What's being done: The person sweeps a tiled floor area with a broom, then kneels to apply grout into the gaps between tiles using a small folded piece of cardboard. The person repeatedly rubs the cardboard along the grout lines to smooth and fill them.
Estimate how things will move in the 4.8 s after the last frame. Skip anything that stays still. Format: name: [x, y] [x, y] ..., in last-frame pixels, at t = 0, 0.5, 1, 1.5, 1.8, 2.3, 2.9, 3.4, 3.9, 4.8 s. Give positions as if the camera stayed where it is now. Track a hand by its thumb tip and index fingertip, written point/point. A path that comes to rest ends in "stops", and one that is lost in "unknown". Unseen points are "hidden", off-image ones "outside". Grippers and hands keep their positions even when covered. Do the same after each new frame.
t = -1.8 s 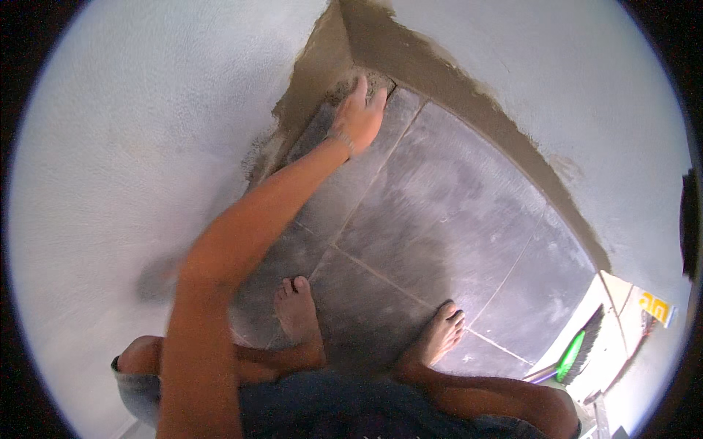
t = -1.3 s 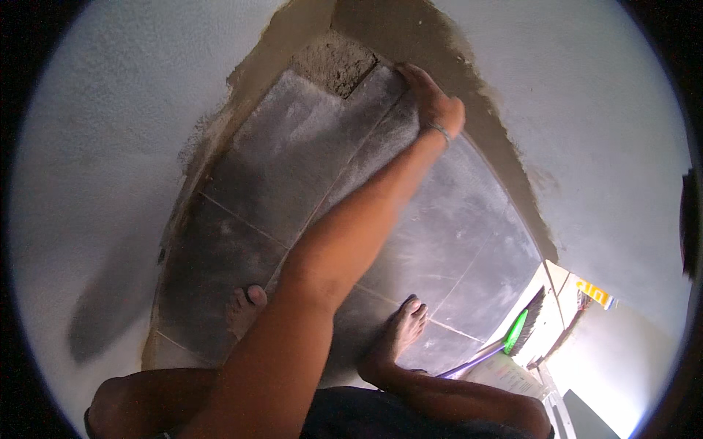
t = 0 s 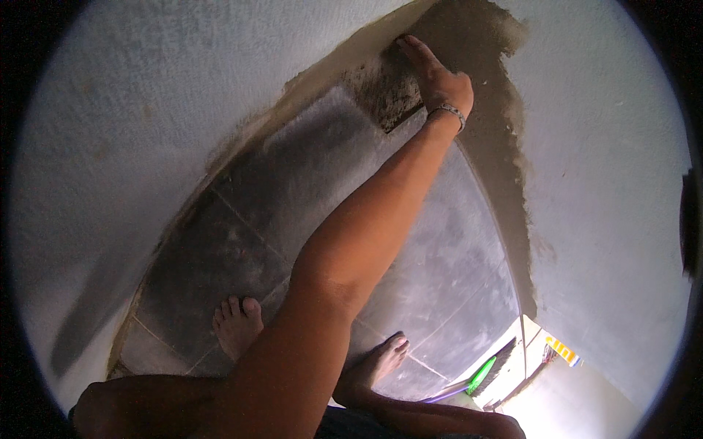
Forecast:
left hand: [449, 76]/[405, 42] [504, 82]/[462, 42] [499, 111]/[458, 90] [493, 95]/[452, 62] [502, 164]/[486, 117] [474, 167]/[454, 127] [469, 167]/[446, 131] [495, 246]/[487, 243] [416, 204]/[388, 192] [408, 204]/[383, 199]
right hand: [392, 335]/[399, 336] [395, 336]/[401, 338] [396, 332]/[399, 335] [388, 334]/[390, 335] [392, 334]/[391, 336] [395, 340]/[389, 343] [381, 349]/[388, 341] [450, 346]/[451, 343] [528, 291]/[516, 290] [526, 291]/[514, 289]

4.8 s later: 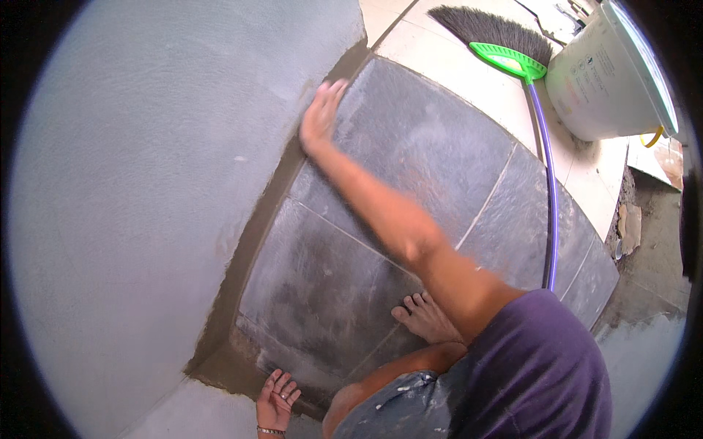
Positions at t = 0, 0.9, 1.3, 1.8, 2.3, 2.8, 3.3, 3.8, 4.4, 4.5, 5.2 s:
left hand: [267, 381]/[277, 373] [252, 394]/[261, 384] [234, 412]/[242, 398] [240, 410]/[248, 395] [325, 428]/[326, 416] [387, 390]/[390, 382] [392, 388]/[391, 382] [402, 387]/[400, 380] [354, 413]/[351, 405] [324, 422]/[325, 413] outside
right hand: [321, 91]/[340, 87] [248, 238]/[268, 218] [254, 205]/[277, 191] [279, 162]/[300, 147] [337, 80]/[335, 88] [272, 312]/[251, 306] [377, 256]/[376, 246] [445, 316]/[425, 307] [424, 322]/[409, 303] [465, 330]/[456, 311] [564, 400]/[558, 405]

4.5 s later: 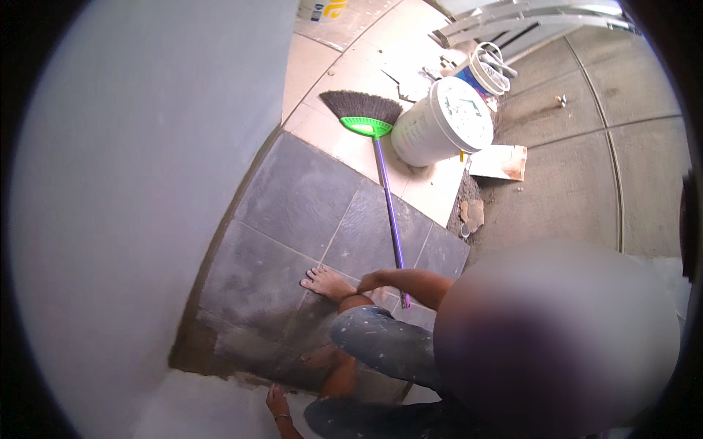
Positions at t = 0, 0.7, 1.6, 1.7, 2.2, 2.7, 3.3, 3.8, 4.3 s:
left hand: [278, 387]/[276, 383] [314, 354]/[315, 348] [324, 95]/[326, 99] [349, 60]/[352, 65] outside/[352, 0] outside/[326, 3] outside outside outside
right hand: [348, 285]/[340, 276] [437, 318]/[436, 324] [458, 207]/[456, 207] [469, 191]/[466, 189] [478, 154]/[480, 164] [498, 24]/[494, 25] outside outside outside

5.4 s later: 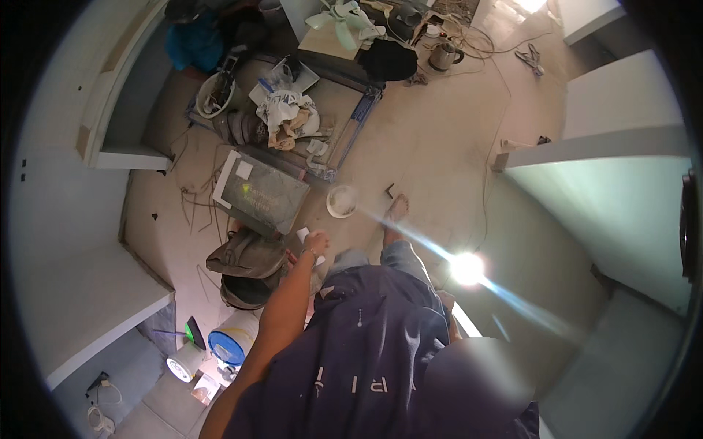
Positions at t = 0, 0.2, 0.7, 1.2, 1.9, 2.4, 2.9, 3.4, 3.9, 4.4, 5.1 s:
brown paper sheet: [326, 125] [326, 125] [326, 125] [333, 127] [347, 51] [442, 87] [428, 110] [370, 202] [285, 311] [286, 384] [286, 382]
left hand: [326, 234]/[327, 234] [319, 227]/[322, 230] [338, 132]/[343, 133] [337, 130]/[340, 131] [330, 51]/[343, 55] [442, 86]/[427, 84] [422, 111]/[403, 110] [357, 239]/[339, 222] [295, 332]/[287, 329] [294, 390]/[286, 379] [287, 380]/[285, 366]
right hand: [435, 287]/[430, 285] [474, 241]/[470, 240] [517, 181]/[515, 182] [556, 172]/[555, 176] [366, 48]/[357, 43] [453, 86]/[443, 90] [445, 98]/[437, 99] [364, 159]/[352, 160] [284, 297]/[266, 289] [297, 363]/[287, 383] [304, 376]/[291, 376]

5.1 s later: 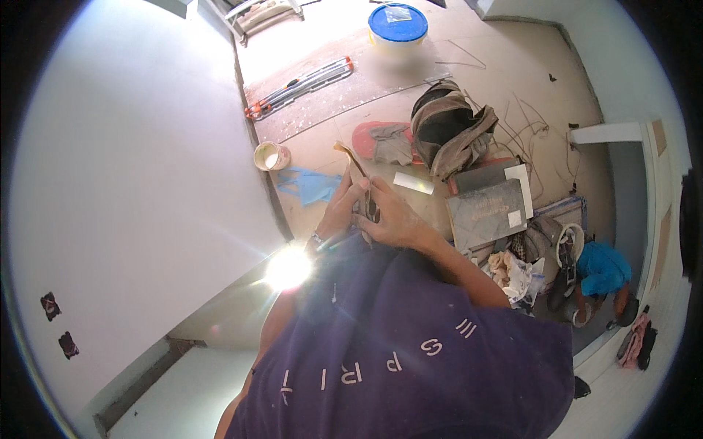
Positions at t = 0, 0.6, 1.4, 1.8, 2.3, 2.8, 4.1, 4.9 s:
brown paper sheet: [358, 173] [337, 110] [260, 28] [270, 14] outside outside outside outside
left hand: [360, 178]/[369, 169] [309, 107]/[328, 106] [224, 38]/[243, 36] [236, 23]/[251, 24] outside outside outside outside
right hand: [355, 217]/[359, 184] [365, 106]/[367, 98] [299, 6]/[299, 11] outside/[308, 0] outside outside outside outside

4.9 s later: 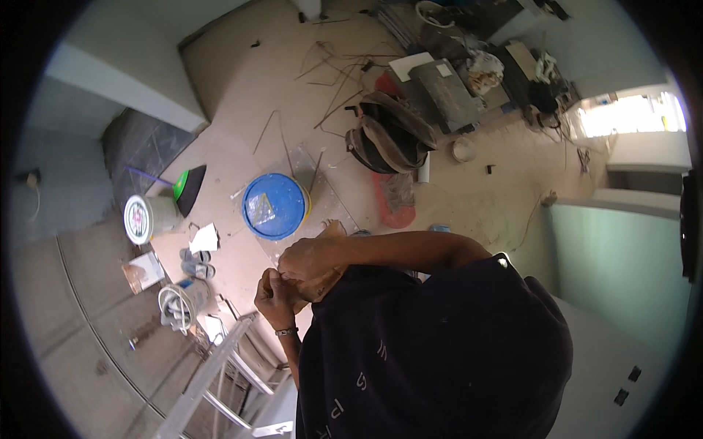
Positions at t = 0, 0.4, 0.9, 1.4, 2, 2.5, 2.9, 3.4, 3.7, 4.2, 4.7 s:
brown paper sheet: [319, 280] [333, 229] [300, 262] [292, 270] [268, 231] [262, 227] [210, 275] hidden hidden hidden hidden
small torn piece of brown paper: hidden hidden hidden [296, 217] [426, 215] [362, 216] [237, 288] [211, 314] [197, 298] [131, 209] [102, 184]
left hand: [273, 272]/[278, 272] [272, 230]/[281, 231] [259, 239]/[267, 250] [238, 254]/[249, 263] [244, 243]/[254, 241] [261, 232]/[263, 231] [229, 273]/[236, 264] [201, 311]/[204, 305] [188, 295]/[193, 293] [119, 209]/[127, 212] [100, 190]/[105, 188]
right hand: [294, 282]/[298, 275] [288, 255]/[288, 250] [292, 215]/[292, 217] [299, 216]/[302, 218] [431, 212]/[430, 215] [365, 221]/[364, 218] [220, 272]/[220, 268] [210, 303]/[206, 305] [194, 281]/[189, 281] [134, 190]/[139, 193] [102, 176]/[104, 174]

